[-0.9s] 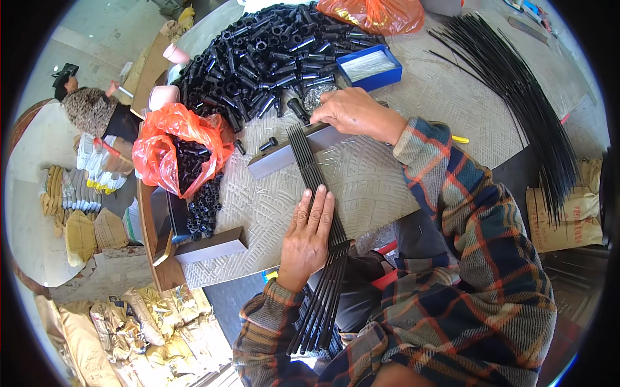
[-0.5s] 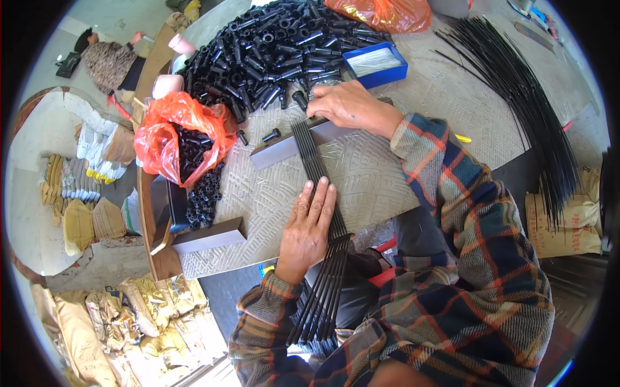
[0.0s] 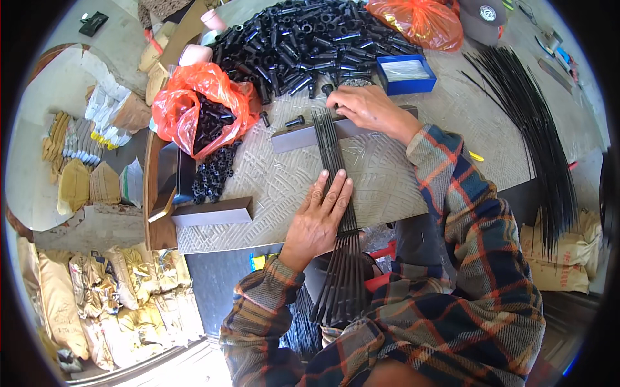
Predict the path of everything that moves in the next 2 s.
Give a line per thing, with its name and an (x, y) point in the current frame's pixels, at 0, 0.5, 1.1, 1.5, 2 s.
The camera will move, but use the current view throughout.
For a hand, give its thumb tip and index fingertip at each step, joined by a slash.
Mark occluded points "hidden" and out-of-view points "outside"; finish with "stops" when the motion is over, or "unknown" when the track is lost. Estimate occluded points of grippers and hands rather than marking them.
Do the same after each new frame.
bundle of black umbrella ribs: (347, 220) (348, 219) (347, 232) stops
left hand: (358, 231)/(348, 181) (360, 228)/(351, 180) (364, 246)/(351, 190) (364, 247)/(350, 193) (357, 237)/(348, 193)
right hand: (340, 110)/(337, 105) (348, 107)/(352, 104) (407, 69)/(410, 69) (344, 117)/(340, 116) (353, 116)/(344, 118)

